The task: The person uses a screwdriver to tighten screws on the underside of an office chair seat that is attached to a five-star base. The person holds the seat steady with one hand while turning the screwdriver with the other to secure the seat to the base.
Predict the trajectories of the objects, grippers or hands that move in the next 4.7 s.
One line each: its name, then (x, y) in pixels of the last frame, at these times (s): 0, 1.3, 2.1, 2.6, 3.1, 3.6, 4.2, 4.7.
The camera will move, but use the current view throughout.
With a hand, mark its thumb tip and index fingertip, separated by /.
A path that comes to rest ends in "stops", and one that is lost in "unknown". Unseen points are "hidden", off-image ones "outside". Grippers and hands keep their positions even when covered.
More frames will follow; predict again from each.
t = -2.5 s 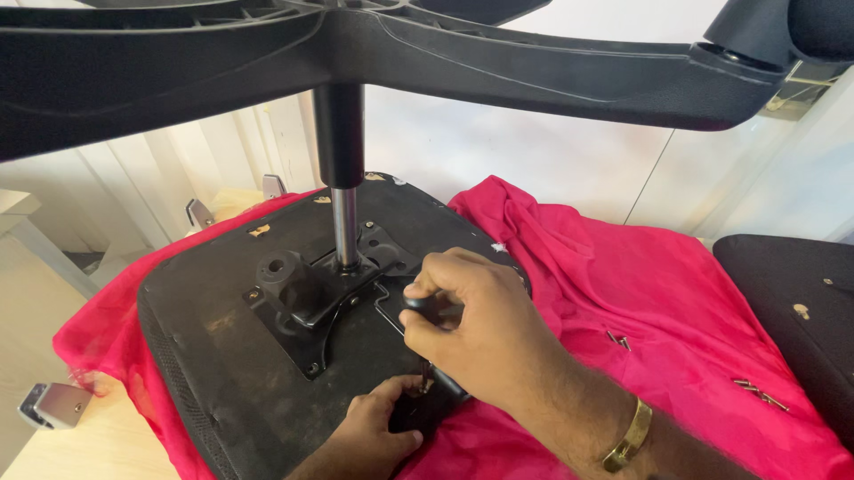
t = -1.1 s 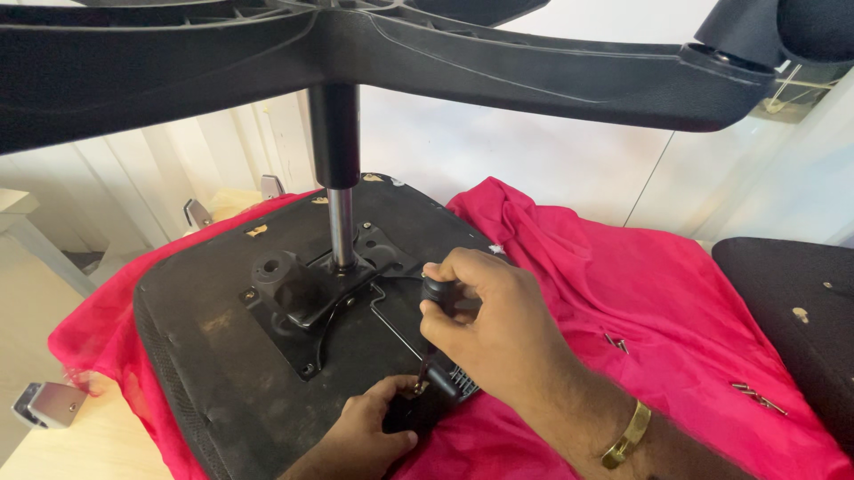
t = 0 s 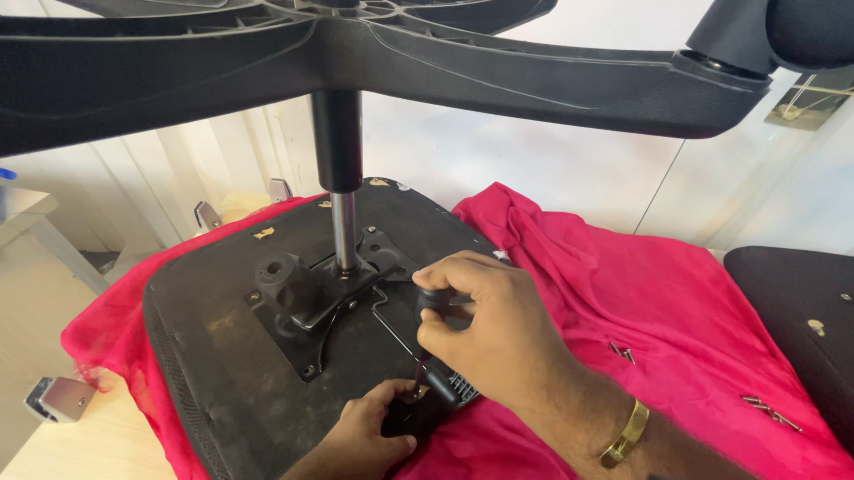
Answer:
black-handled screwdriver: (431, 317) (410, 322) (429, 331) (428, 330) (424, 336) (422, 334) (416, 321) (402, 318)
right hand: (422, 313)/(416, 281) (393, 326)/(409, 309) (425, 309)/(432, 288) (425, 308)/(426, 281) (416, 311)/(435, 297) (416, 306)/(432, 291) (404, 310)/(416, 293) (385, 325)/(398, 309)

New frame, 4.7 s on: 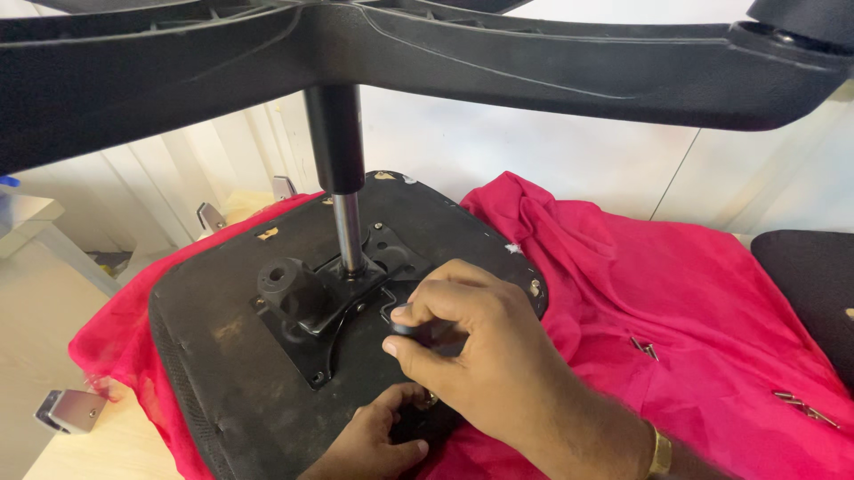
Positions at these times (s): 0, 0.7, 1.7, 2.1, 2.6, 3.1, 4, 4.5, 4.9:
black-handled screwdriver: (415, 335) (415, 354) (434, 343) (430, 349) (433, 341) (443, 344) (439, 347) stops
small metal screw: (432, 399) (425, 408) stops
right hand: (396, 343)/(410, 325) (403, 361)/(417, 341) (427, 338)/(433, 313) (413, 334)/(431, 322) (413, 340)/(431, 328) (424, 342)/(426, 310) (433, 350)/(441, 322) (427, 351)/(443, 333) (429, 339)/(445, 319)

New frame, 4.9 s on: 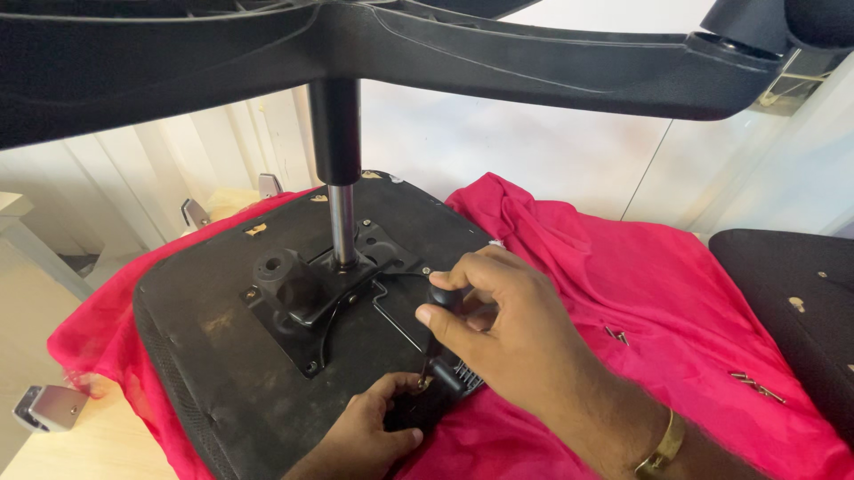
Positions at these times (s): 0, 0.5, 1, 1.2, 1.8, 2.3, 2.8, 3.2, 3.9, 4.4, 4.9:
right hand: (428, 314)/(441, 296) (430, 315)/(431, 287) (426, 324)/(433, 298) (424, 324)/(439, 302) (419, 336)/(432, 315) (427, 335)/(446, 311) (426, 332)/(444, 307) (423, 330)/(445, 313) (428, 327)/(449, 310) (437, 329)/(444, 307) (431, 321)/(438, 296)

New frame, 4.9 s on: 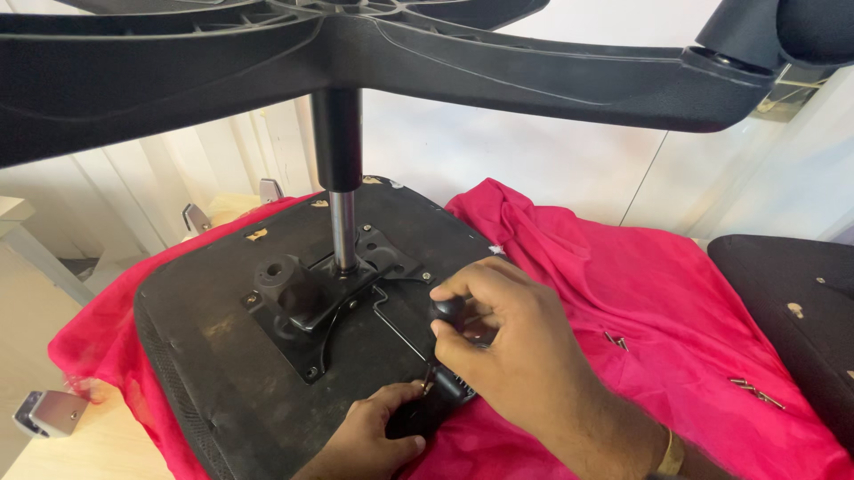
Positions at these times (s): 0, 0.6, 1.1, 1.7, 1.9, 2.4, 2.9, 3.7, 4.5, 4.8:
black-handled screwdriver: (442, 328) (439, 325) (435, 326) (435, 327) (435, 330) (433, 339) (425, 337) (424, 334) (418, 339) (425, 346)
small metal screw: (427, 387) (423, 386) (423, 384) (422, 385) (422, 386) (426, 388) (419, 388) (407, 388) hidden hidden
left hand: (419, 446)/(426, 388) (418, 452)/(422, 402) (419, 453)/(426, 403) (417, 451)/(428, 403) (417, 453)/(426, 405) (417, 435)/(424, 403) (436, 377)/(439, 369) (440, 366)/(431, 340) (438, 376)/(426, 343) (453, 442)/(416, 373)
right hand: (432, 328)/(439, 303) (433, 327)/(448, 301) (426, 329)/(437, 303) (425, 326)/(440, 305) (433, 322)/(442, 304) (428, 328)/(435, 307) (418, 340)/(425, 316) (411, 345)/(425, 316) (412, 353)/(430, 327) (419, 358)/(427, 331)

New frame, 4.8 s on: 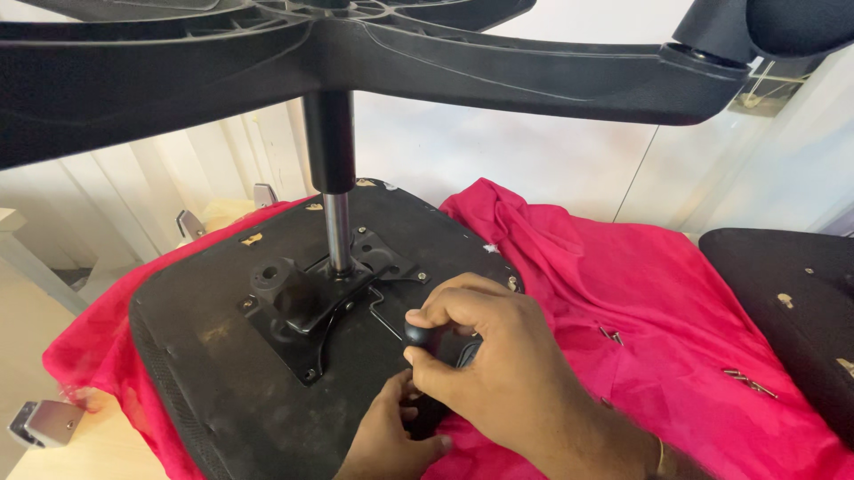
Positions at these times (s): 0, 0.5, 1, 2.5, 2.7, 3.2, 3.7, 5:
black-handled screwdriver: (420, 341) (437, 347) (446, 342) (468, 399) (479, 373) (481, 379) (615, 391) (601, 410)
small metal screw: hidden (416, 388) (419, 387) hidden hidden hidden (583, 423) hidden
left hand: (451, 437)/(413, 370) (430, 423)/(405, 374) (418, 403)/(419, 389) (418, 412)/(418, 407) (440, 413)/(439, 403) (450, 425)/(450, 414) (420, 447)/(419, 369) (370, 434)/(376, 414)
right hand: (415, 353)/(422, 326) (433, 359)/(432, 328) (442, 359)/(447, 332) (495, 448)/(486, 438) (463, 434)/(450, 410) (460, 425)/(453, 415) (591, 427)/(594, 425) (608, 446)/(614, 407)

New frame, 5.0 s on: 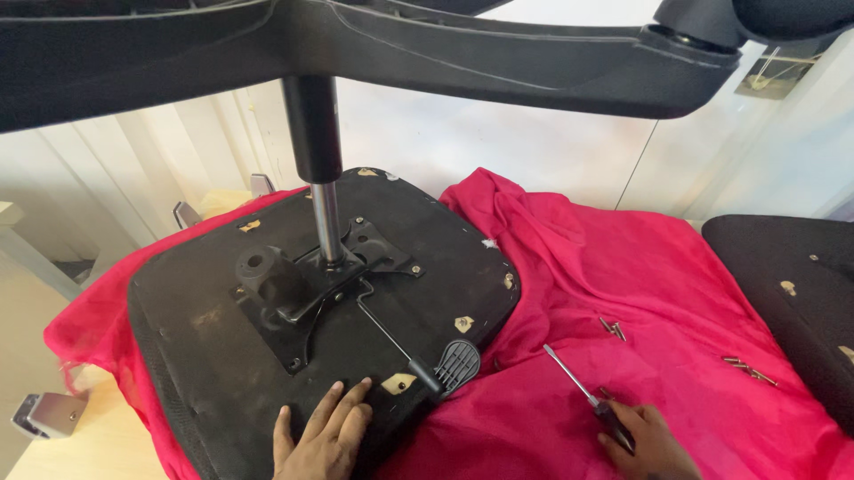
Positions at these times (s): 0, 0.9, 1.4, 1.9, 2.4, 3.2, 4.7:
black-handled screwdriver: (595, 403) (601, 388) (620, 383) (616, 391) (603, 395) (560, 378) hidden
left hand: (356, 427)/(364, 406) (332, 439)/(342, 410) (293, 441)/(297, 419) (296, 445)/(289, 441) outside/(283, 445) (353, 366)/(337, 360) (412, 373)/(424, 379)
right hand: (601, 438)/(609, 400) (611, 431)/(613, 387) (634, 429)/(628, 385) (630, 437)/(627, 386) (618, 437)/(616, 389) (604, 414)/(581, 360) (490, 320)/(506, 314)

